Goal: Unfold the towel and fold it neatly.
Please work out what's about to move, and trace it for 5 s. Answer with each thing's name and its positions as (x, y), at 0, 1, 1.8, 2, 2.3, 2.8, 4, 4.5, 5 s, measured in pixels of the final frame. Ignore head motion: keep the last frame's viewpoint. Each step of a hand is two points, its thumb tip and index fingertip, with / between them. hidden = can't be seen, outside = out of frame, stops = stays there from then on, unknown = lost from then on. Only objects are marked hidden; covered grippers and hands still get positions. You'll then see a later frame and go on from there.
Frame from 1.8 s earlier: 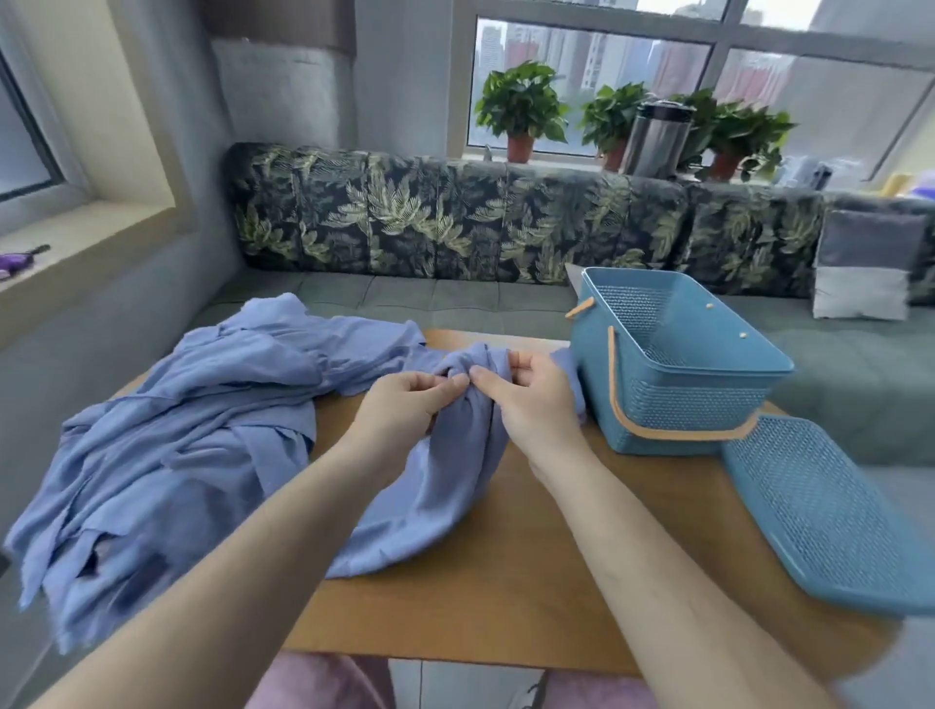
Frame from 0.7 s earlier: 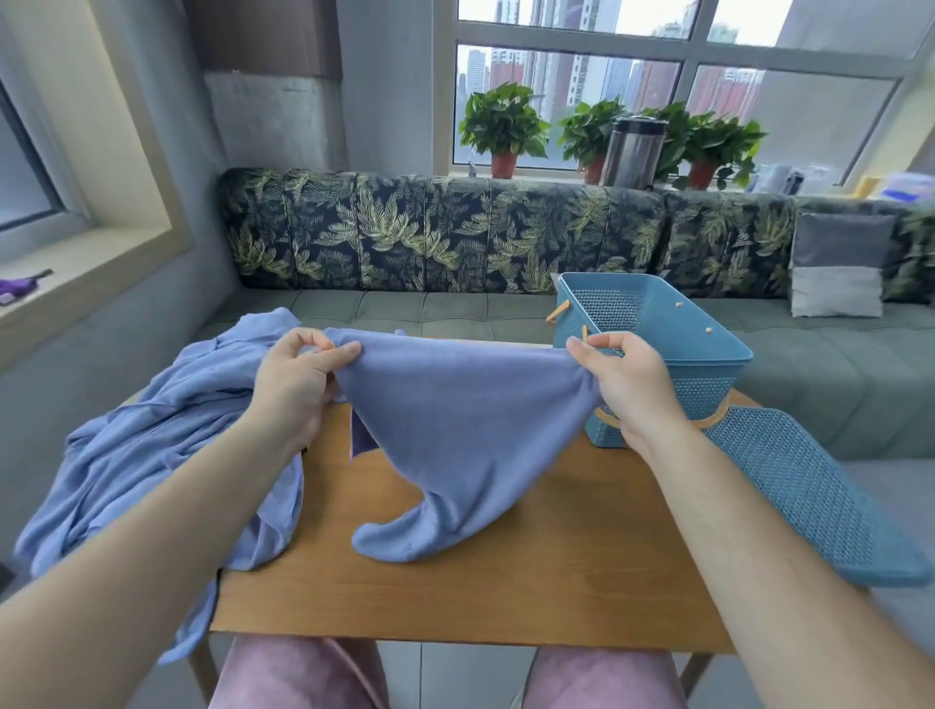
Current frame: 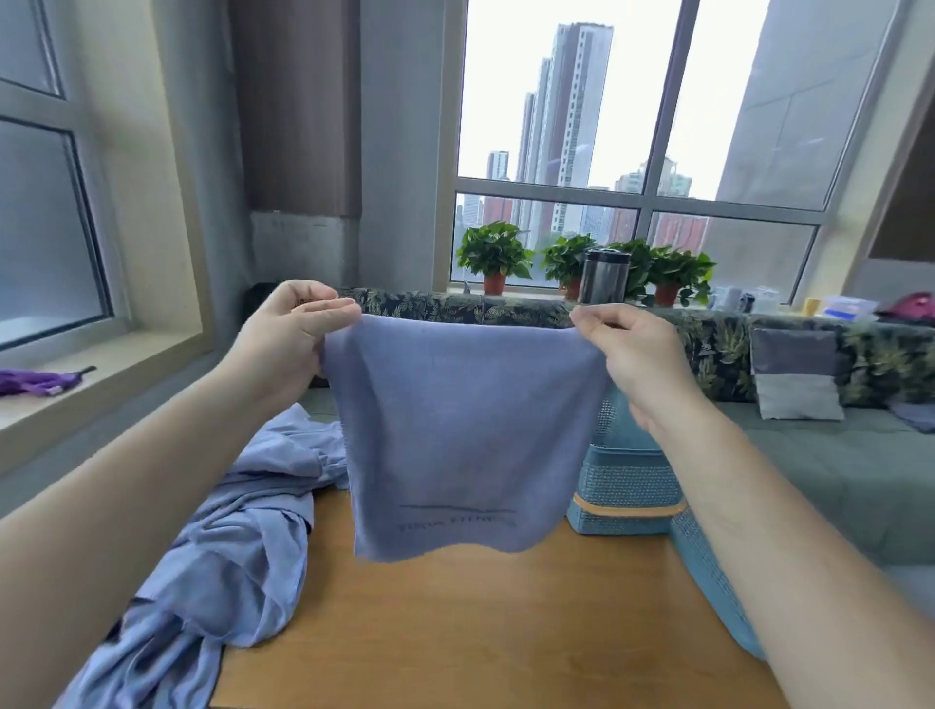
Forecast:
blue towel: (460, 431) (460, 400) (459, 528) (458, 522) (456, 540) (457, 594) (457, 635) (460, 639) (457, 646)
left hand: (356, 316)/(329, 299) (379, 352)/(383, 350) (368, 608)/(378, 584) (431, 547)/(430, 530) (448, 587)/(443, 555) (455, 572)/(448, 540) (390, 564)/(392, 558) (387, 548)/(378, 546) (385, 546)/(388, 541)
right hand: (574, 308)/(572, 318) (545, 362)/(546, 373) (546, 603)/(540, 588) (504, 580)/(500, 552) (474, 591)/(482, 558) (474, 576)/(477, 553) (532, 562)/(532, 560) (535, 551)/(532, 550) (530, 555)/(525, 547)

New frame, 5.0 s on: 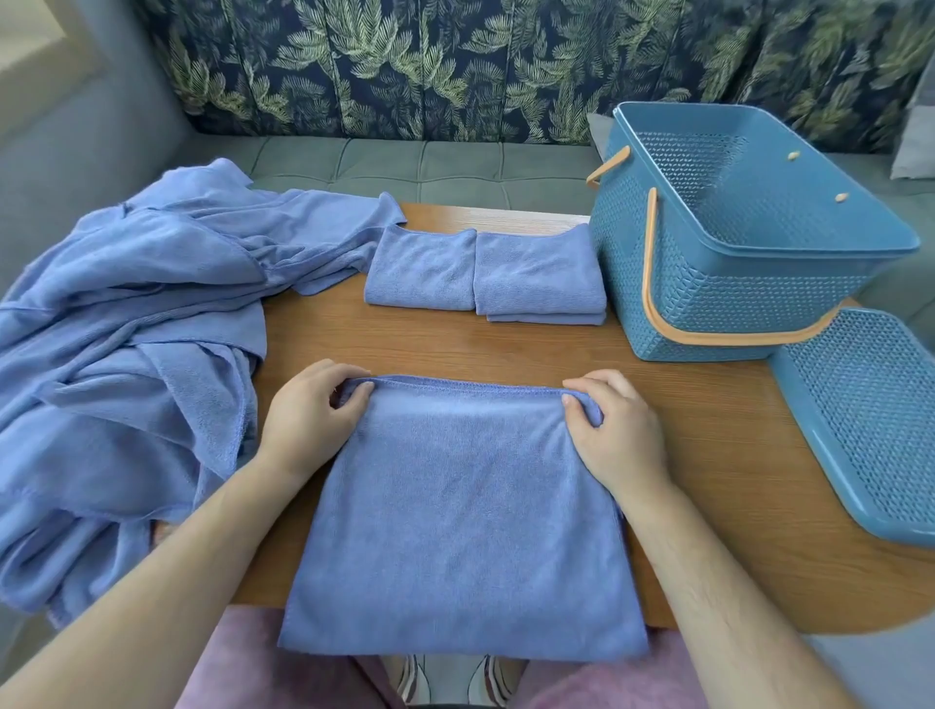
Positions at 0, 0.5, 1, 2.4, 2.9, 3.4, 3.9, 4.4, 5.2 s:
blue towel: (467, 512) (464, 511) (462, 505) (466, 271) (454, 454) (458, 509) (465, 435) stops
left hand: (366, 387)/(370, 379) (364, 392)/(369, 383) (341, 351)/(354, 354) (190, 149)/(187, 146) (301, 466)/(299, 468) (301, 461)/(302, 460) (353, 364)/(346, 371) (389, 376)/(385, 359) (402, 399)/(407, 364)
right hand: (571, 398)/(565, 387) (566, 402)/(557, 396) (595, 378)/(596, 381) (751, 164)/(738, 171) (622, 487)/(618, 490) (614, 475)/(623, 476) (587, 388)/(589, 394) (540, 405)/(536, 373) (522, 441)/(526, 413)

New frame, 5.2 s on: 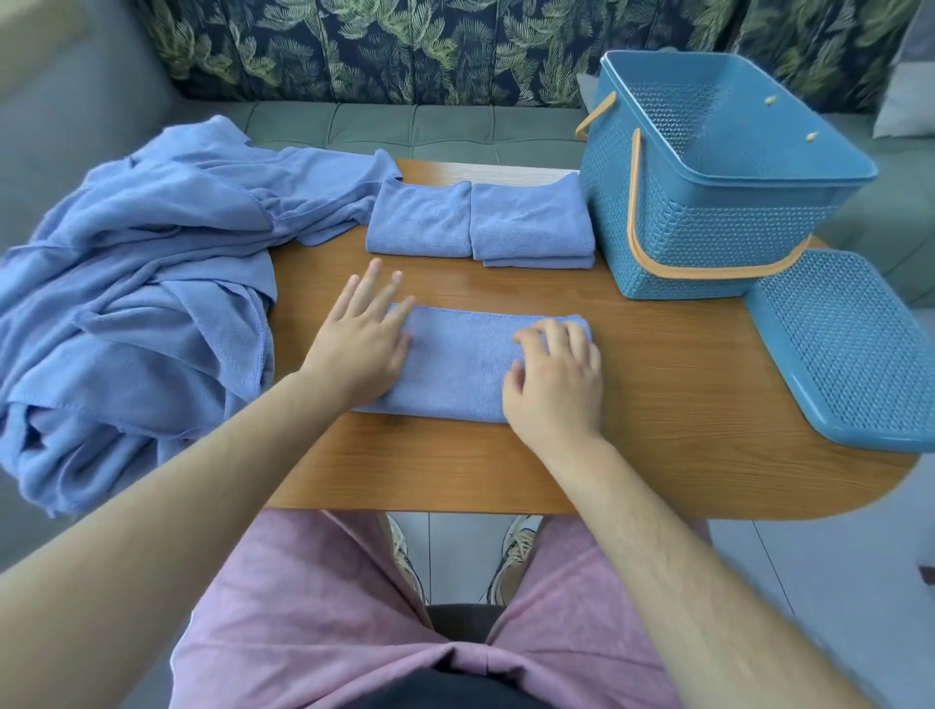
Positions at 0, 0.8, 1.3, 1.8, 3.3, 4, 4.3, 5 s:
blue towel: (460, 364) (466, 380) (470, 373) (463, 441) (466, 372) (460, 337) (425, 206) (421, 199)
left hand: (405, 333)/(408, 304) (442, 372)/(438, 362) (428, 465)/(433, 451) (393, 532)/(407, 509) (462, 371)/(458, 331) (420, 349)/(420, 308) (395, 211)/(392, 176) (417, 199)/(416, 187)
right hand: (517, 367)/(520, 344) (483, 374)/(481, 364) (494, 479)/(492, 451) (534, 529)/(520, 499) (482, 367)/(488, 326) (500, 357)/(500, 292) (463, 222)/(468, 164) (427, 207)/(429, 175)

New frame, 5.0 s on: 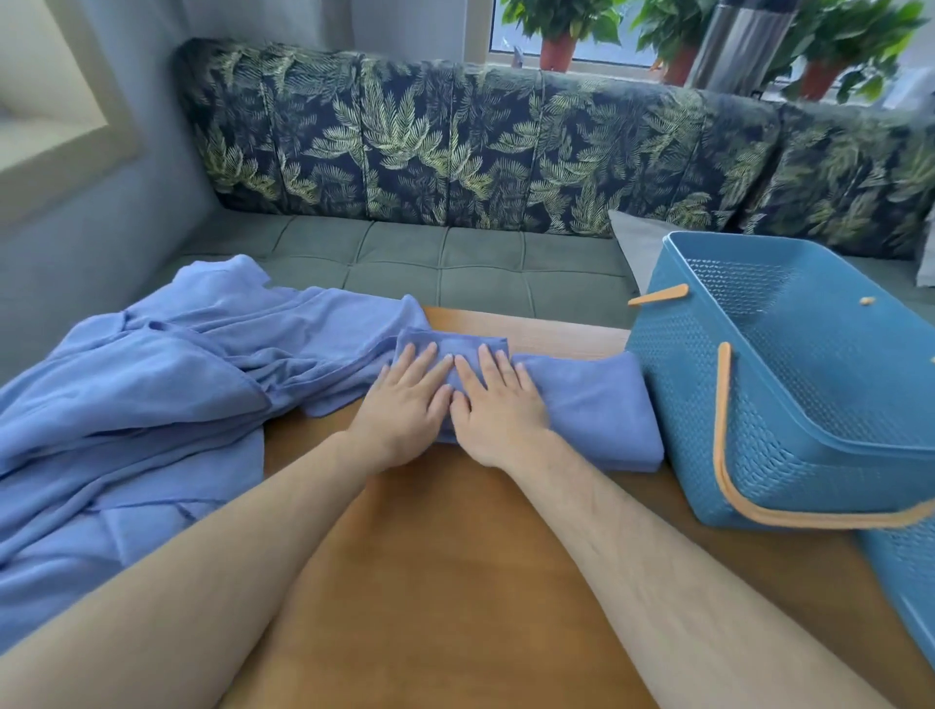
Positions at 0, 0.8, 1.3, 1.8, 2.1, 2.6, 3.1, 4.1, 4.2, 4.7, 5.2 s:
blue towel: (451, 377) (442, 395) stops
blue towel: hidden hidden (83, 429) (132, 469) (123, 545) (73, 565) (68, 536) outside outside outside outside
left hand: (447, 383)/(446, 356) (174, 426)/(197, 372) (68, 425)/(85, 434) (22, 457)/(49, 446) outside/(35, 526) outside outside outside outside outside outside
right hand: (458, 387)/(462, 347) (216, 431)/(222, 371) (144, 465)/(152, 392) (176, 459)/(164, 423) (85, 558)/(147, 573) (54, 516)/(84, 530) (110, 434)/(106, 452) outside outside outside outside

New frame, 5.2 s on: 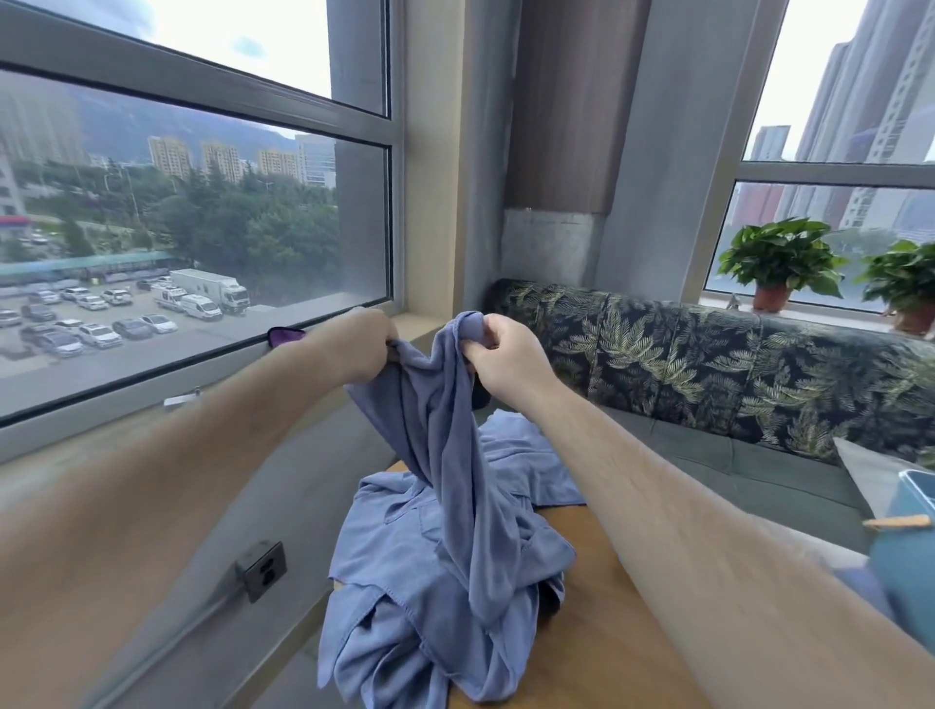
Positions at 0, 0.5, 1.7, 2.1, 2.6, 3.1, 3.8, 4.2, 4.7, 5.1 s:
blue towel: (456, 460) (473, 450) (692, 515) (697, 679) (699, 688) (709, 618) (785, 623) (884, 675) (798, 612) (837, 472)
left hand: (375, 348)/(379, 360) (424, 287)/(424, 283) (738, 407)/(713, 408) (729, 651)/(675, 610) (691, 699)/(658, 699) (689, 493)/(684, 504) (665, 443)/(639, 454) (692, 438)/(696, 424) (682, 404)/(676, 405) (698, 378)/(698, 382)
right hand: (466, 342)/(461, 346) (440, 309)/(472, 335) (792, 441)/(802, 413) outside outside outside/(931, 678) outside outside outside outside

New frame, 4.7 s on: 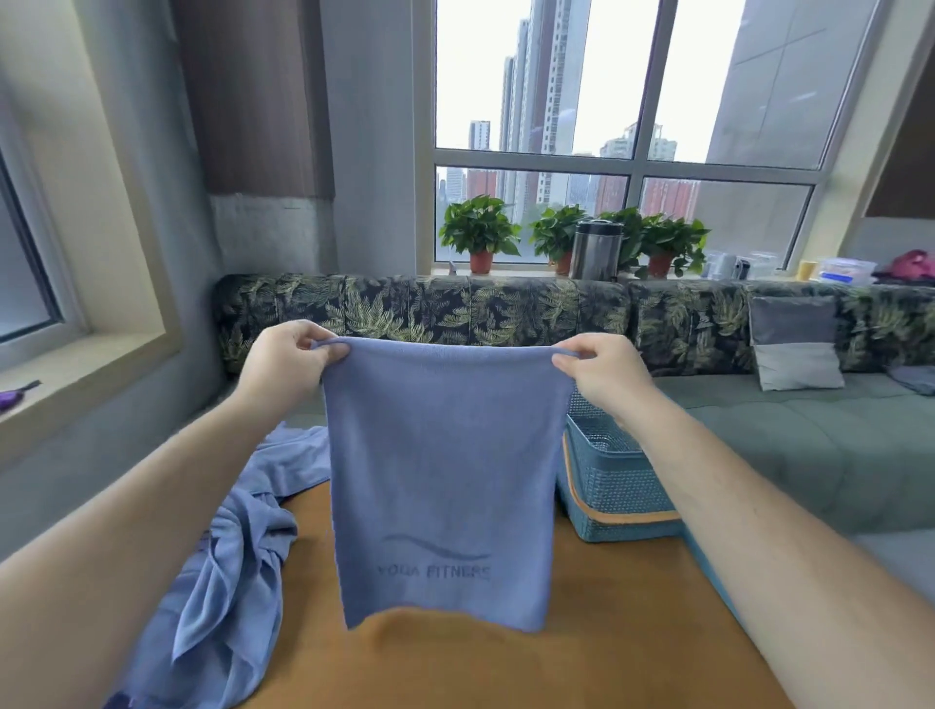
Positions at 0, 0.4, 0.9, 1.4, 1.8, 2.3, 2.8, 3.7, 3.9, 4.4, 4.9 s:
blue towel: (446, 475) (446, 368) (449, 523) (449, 519) (447, 567) (451, 606) (445, 689) stops
left hand: (345, 346)/(339, 348) (340, 320)/(343, 324) (351, 610)/(348, 600) (432, 586)/(424, 548) (431, 654)/(420, 609) (446, 617)/(442, 579) (394, 581)/(389, 558) (364, 552)/(361, 551) (360, 554)/(359, 553) (365, 561)/(362, 562) (357, 560)/(357, 563)
right hand: (559, 357)/(550, 359) (563, 328)/(555, 334) (551, 607)/(542, 604) (458, 589)/(462, 554) (456, 662)/(462, 619) (460, 611)/(463, 568) (499, 573)/(495, 568) (525, 550)/(531, 553) stops

